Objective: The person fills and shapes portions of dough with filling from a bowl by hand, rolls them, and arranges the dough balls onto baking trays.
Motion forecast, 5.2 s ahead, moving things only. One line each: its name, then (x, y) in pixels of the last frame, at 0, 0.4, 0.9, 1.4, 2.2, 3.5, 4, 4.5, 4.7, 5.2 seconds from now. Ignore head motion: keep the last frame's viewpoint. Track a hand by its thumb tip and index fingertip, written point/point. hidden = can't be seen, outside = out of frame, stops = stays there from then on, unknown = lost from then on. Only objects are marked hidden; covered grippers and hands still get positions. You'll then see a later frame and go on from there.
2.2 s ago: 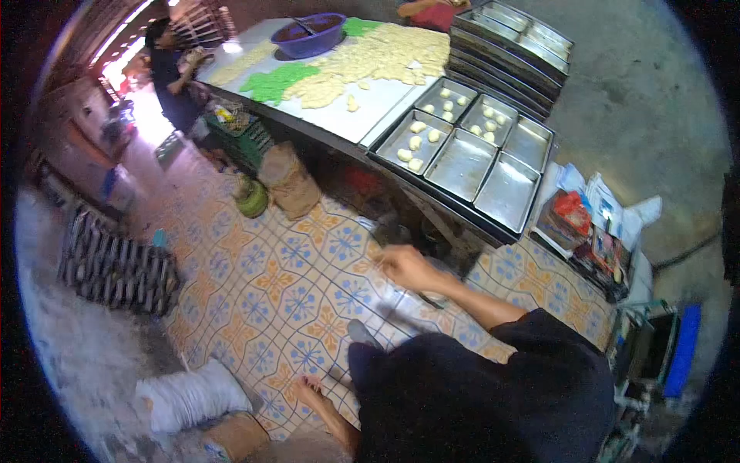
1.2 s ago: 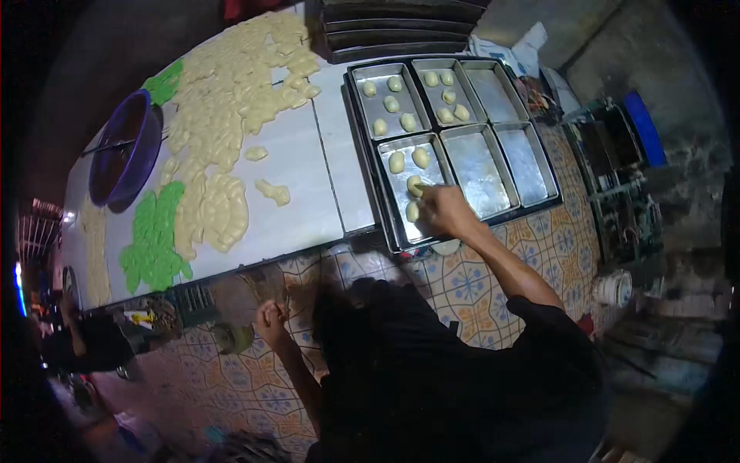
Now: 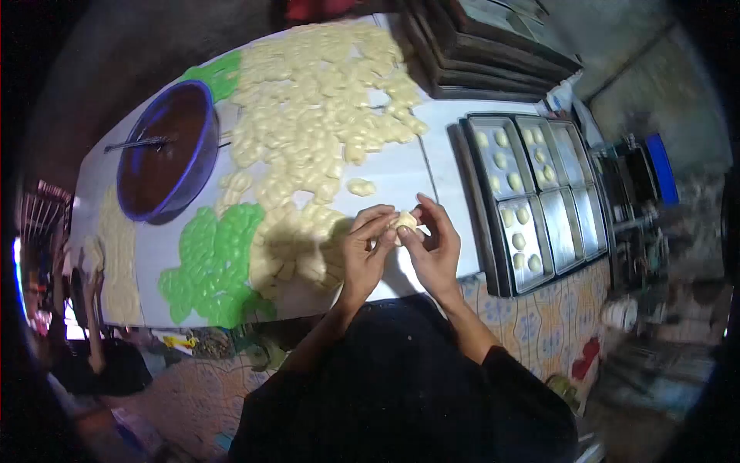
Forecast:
cream dough piece: (405, 222) (360, 233) (200, 165) (274, 186) (424, 249) (546, 206) stops
cream dough piece: (370, 226) (370, 226) (370, 226) (370, 226) (370, 226) (370, 226) (370, 226) (370, 226) (370, 226) (324, 223)
left hand: (395, 228)/(396, 212) (323, 228)/(330, 225) (182, 127)/(196, 144) (223, 164)/(259, 164) (434, 234)/(431, 239) (451, 235)/(451, 227) (428, 240)/(429, 235) (348, 249)/(349, 244) (308, 253)/(313, 250) (308, 232)/(298, 216)
right hand: (401, 229)/(406, 204) (317, 240)/(315, 214) (316, 197)/(327, 165) (301, 189)/(299, 184) (447, 244)/(443, 235) (556, 212)/(554, 206) (531, 264)/(530, 256) (522, 266)/(517, 245) (404, 244)/(389, 223) (306, 226)/(301, 211)

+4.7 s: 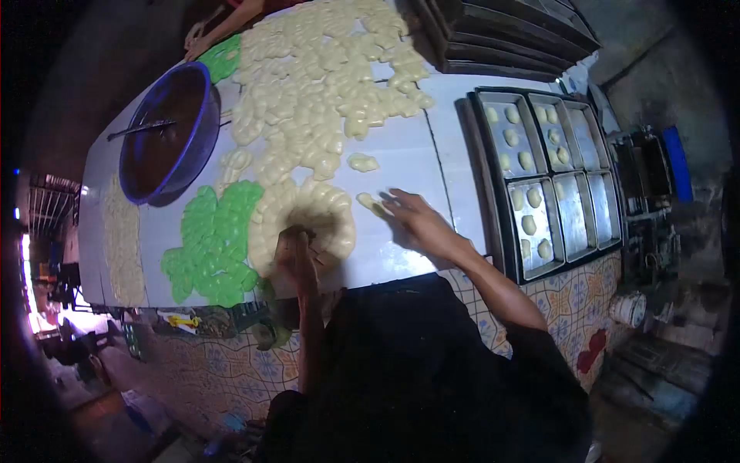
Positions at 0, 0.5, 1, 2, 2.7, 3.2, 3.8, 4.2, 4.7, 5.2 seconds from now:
cream dough piece: (369, 203) (317, 200) (270, 168) (282, 166) (487, 175) (577, 191) stops
cream dough piece: (363, 163) (363, 163) (363, 163) (363, 163) (363, 163) (363, 163) (363, 163) (363, 163) (363, 163) (312, 216)
left hand: (301, 231)/(307, 228) (297, 209)/(289, 192) (188, 205)/(225, 166) (254, 162)/(268, 159) (436, 206)/(432, 197) (526, 198)/(516, 164) (436, 220)/(430, 210) (414, 224)/(411, 215) (360, 231)/(359, 221) (275, 213)/(292, 197)
right hand: (403, 223)/(386, 201) (295, 203)/(290, 187) (241, 182)/(245, 162) (281, 174)/(274, 156) (451, 201)/(450, 189) (584, 193)/(585, 185) (578, 197)/(583, 183) (576, 204)/(584, 179) (410, 177)/(403, 167) (291, 228)/(269, 209)

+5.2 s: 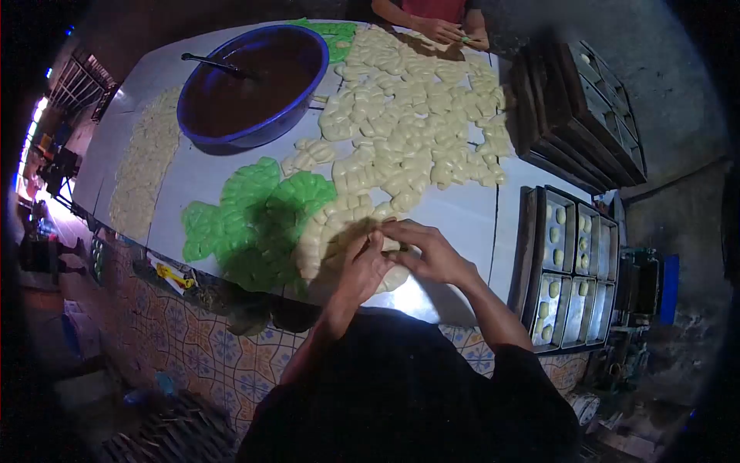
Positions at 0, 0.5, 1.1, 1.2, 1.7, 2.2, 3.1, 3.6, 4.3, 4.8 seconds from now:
cream dough piece: (390, 243) (355, 213) (287, 85) (274, 117) (361, 171) (455, 255) (575, 305) stops
cream dough piece: hidden hidden hidden hidden hidden hidden hidden hidden (454, 234) (431, 239)
left hand: (373, 230)/(391, 221) (345, 211)/(346, 209) (278, 59)/(284, 85) (283, 73)/(278, 104) (338, 144)/(346, 145) (466, 242)/(462, 245) (494, 274)/(490, 263) (365, 246)/(365, 237) (407, 236)/(414, 217) (424, 225)/(422, 191)
right hand: (396, 253)/(382, 228) (354, 204)/(349, 188) (363, 160)/(365, 133) (362, 156)/(366, 141) (374, 168)/(370, 162) (474, 261)/(475, 249) (577, 308)/(581, 303) (482, 251)/(480, 239) (455, 240)/(458, 229) (425, 244)/(429, 218)

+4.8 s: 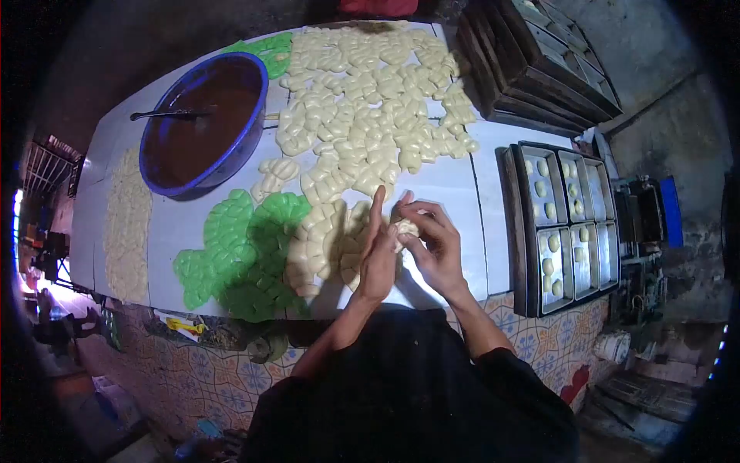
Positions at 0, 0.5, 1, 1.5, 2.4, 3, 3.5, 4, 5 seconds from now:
cream dough piece: (405, 233) (372, 225) (221, 114) (292, 160) (504, 255) (588, 264) (587, 270) (586, 277) (586, 277)
cream dough piece: hidden hidden hidden hidden hidden hidden hidden (376, 192) (322, 187)
left hand: (393, 222)/(385, 187) (374, 234)/(376, 228) (206, 88)/(225, 108) (241, 127)/(289, 141) (510, 255)/(511, 236) (519, 243)/(516, 234) (401, 248)/(399, 245) (341, 234)/(340, 208) (261, 204)/(301, 183)
right hand: (401, 239)/(398, 212) (373, 242)/(362, 199) (359, 192)/(353, 165) (335, 184)/(331, 175) (524, 254)/(527, 235) (594, 263)/(598, 258) (584, 254)/(590, 242) (371, 196)/(380, 185) (312, 194)/(306, 174)

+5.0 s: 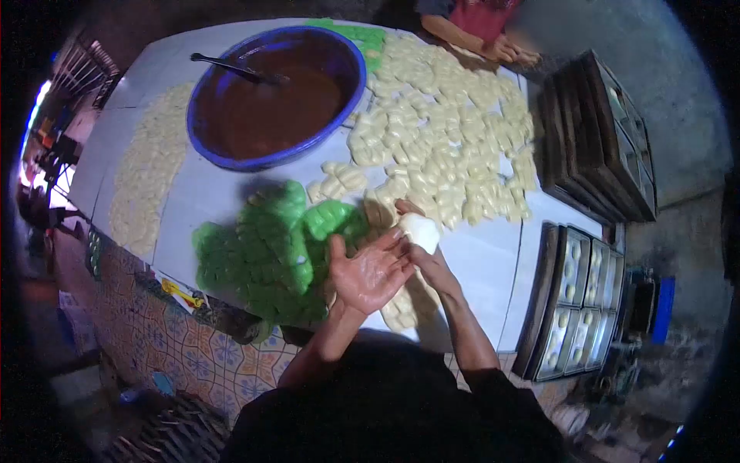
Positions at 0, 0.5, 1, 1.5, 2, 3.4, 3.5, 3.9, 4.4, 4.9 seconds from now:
cream dough piece: (420, 233) (312, 129) (414, 225) (500, 312) (579, 368) hidden hidden hidden hidden hidden
green dough piece: hidden hidden hidden hidden hidden hidden hidden (324, 329) (376, 342) (419, 339)
green dough piece: hidden hidden hidden hidden hidden hidden hidden hidden (417, 331) (503, 300)
left hand: (345, 226)/(395, 219) (326, 95)/(323, 129) (382, 207)/(399, 209) (501, 303)/(495, 301) (564, 357)/(571, 344) (397, 343)/(400, 338) (366, 347)/(371, 342) (296, 346)/(292, 332) (372, 330)/(374, 308) (418, 322)/(433, 316)
right hand: (417, 244)/(400, 209) (424, 212)/(425, 191) (422, 233)/(420, 222) (505, 319)/(509, 310) (579, 371)/(585, 363) (539, 339)/(543, 327) (496, 342)/(497, 330) (337, 340)/(323, 329) (428, 373)/(424, 354) (502, 300)/(501, 287)

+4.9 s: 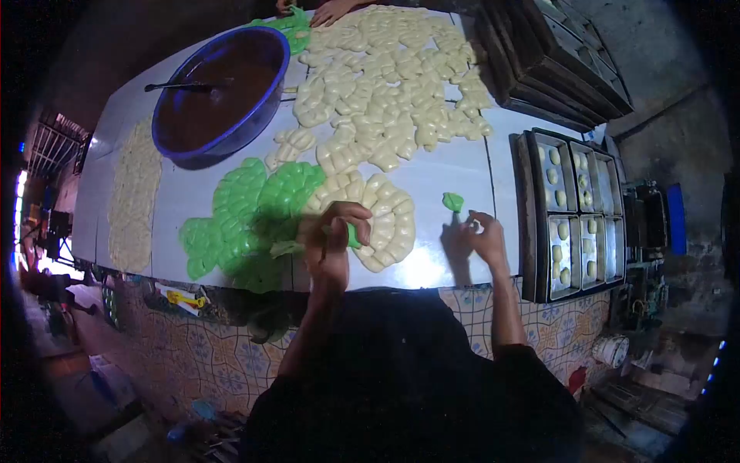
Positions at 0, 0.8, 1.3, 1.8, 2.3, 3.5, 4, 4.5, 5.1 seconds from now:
green dough piece: (350, 236) (361, 222) (355, 205) (263, 76) (308, 121) (529, 263) (569, 230) (562, 230) (562, 230)
green dough piece: (452, 201) (452, 201) (452, 201) (452, 201) (452, 201) (452, 201) (452, 201) (492, 217) (386, 200)
left hand: (338, 213)/(363, 211) (330, 202)/(334, 170) (355, 202)/(350, 193) (228, 57)/(257, 61) (249, 103)/(281, 100) (504, 243)/(507, 231) (475, 232)/(475, 226) (429, 226)/(429, 221) (393, 202)/(386, 186)
right hand: (477, 213)/(474, 201) (451, 216)/(455, 192) (366, 178)/(356, 168) (351, 139)/(347, 115) (350, 131)/(345, 127) (528, 267)/(525, 251) (571, 244)/(580, 224) (512, 231)/(512, 209) (404, 190)/(403, 180)

